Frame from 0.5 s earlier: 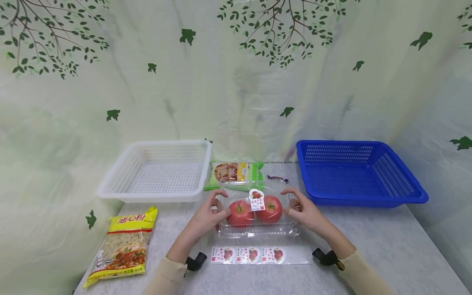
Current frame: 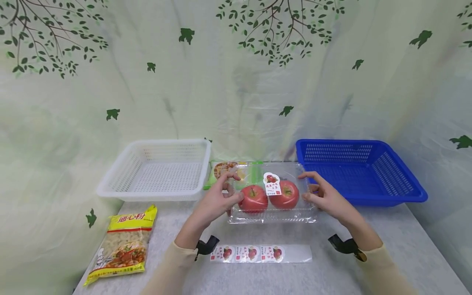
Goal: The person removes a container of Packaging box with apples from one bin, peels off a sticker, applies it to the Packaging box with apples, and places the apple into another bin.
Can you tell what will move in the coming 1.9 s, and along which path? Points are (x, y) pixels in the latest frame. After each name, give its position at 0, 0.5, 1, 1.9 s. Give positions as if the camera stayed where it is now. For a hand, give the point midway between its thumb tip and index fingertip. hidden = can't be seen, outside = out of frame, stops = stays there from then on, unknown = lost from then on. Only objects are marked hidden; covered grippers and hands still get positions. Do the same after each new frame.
clear plastic box with two apples: (271, 196) (298, 178) (324, 161) (348, 164)
left hand: (236, 187) (260, 169) (288, 151) (317, 156)
right hand: (293, 186) (317, 167) (344, 149) (368, 152)

